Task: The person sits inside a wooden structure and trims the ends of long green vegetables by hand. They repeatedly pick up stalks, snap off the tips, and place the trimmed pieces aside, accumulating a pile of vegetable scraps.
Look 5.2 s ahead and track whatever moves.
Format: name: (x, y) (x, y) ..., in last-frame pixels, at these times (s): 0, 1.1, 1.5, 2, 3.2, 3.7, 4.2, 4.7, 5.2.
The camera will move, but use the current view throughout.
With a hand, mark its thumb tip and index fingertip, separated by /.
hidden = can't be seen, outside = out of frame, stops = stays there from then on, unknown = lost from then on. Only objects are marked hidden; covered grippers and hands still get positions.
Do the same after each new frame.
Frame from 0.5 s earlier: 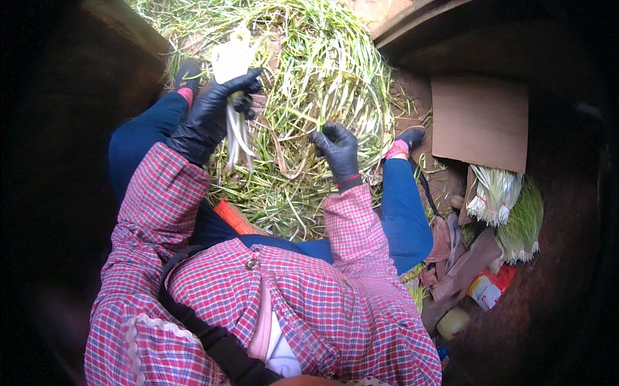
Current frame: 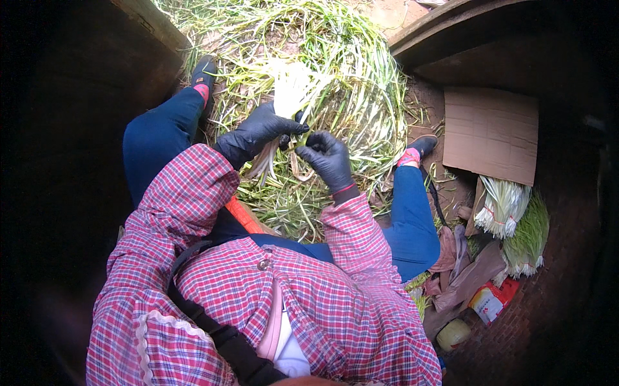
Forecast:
bunch of trimmed pale stalks: (287, 106) (278, 88) (227, 54) (270, 74) (271, 86) (242, 68) (244, 76) (251, 79) (281, 107)
single long green stalk: (304, 121) (295, 108) hidden hidden hidden hidden hidden hidden hidden
single long green stalk: hidden hidden (401, 113) (376, 105) (289, 119) hidden hidden hidden hidden
single long green stalk: hidden hidden hidden hidden hidden hidden (336, 127) (310, 101) (317, 98)
left hand: (305, 125)/(300, 117) (293, 110)/(294, 99) (245, 57)/(251, 52) (298, 90)/(296, 83) (289, 96)/(295, 97) (269, 75)/(274, 73) (271, 79)/(275, 81) (276, 84)/(283, 80) (294, 125)/(295, 121)
right hand: (300, 147)/(305, 144) (298, 132)/(299, 122) (390, 136)/(397, 132) (359, 132)/(356, 126) (316, 163)/(322, 164) (342, 164)/(343, 152) (336, 143)/(333, 139) (304, 117)/(299, 109) (360, 110)/(355, 110)

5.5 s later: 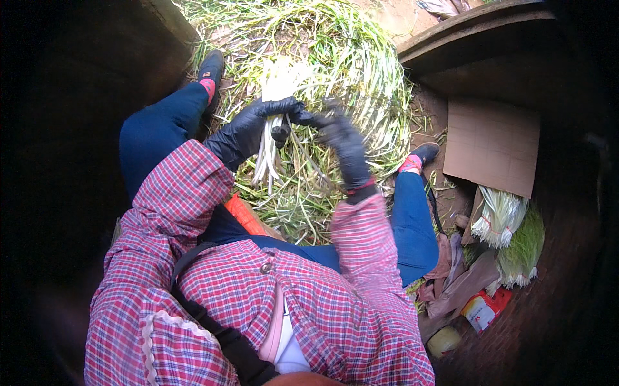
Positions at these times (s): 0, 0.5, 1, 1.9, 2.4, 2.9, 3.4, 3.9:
bunch of trimmed pale stalks: (277, 95) (206, 68) (235, 63) (185, 154) (225, 143) (284, 151) (200, 195) (224, 158)
single long green stalk: (303, 104) (291, 126) (274, 126) hidden hidden hidden hidden hidden
left hand: (293, 99)/(300, 103) (219, 55)/(223, 58) (246, 64)/(257, 66) (161, 193)/(162, 183) (166, 189)/(170, 179) (212, 168)/(230, 96) (226, 150)/(258, 87) (194, 31)/(219, 11)
right hand: (340, 129)/(340, 111) (372, 195)/(366, 194) (290, 176)/(290, 169) (214, 177)/(197, 146) (258, 128)/(261, 124) (251, 134)/(246, 132) (228, 161)/(218, 106) (192, 107)/outside

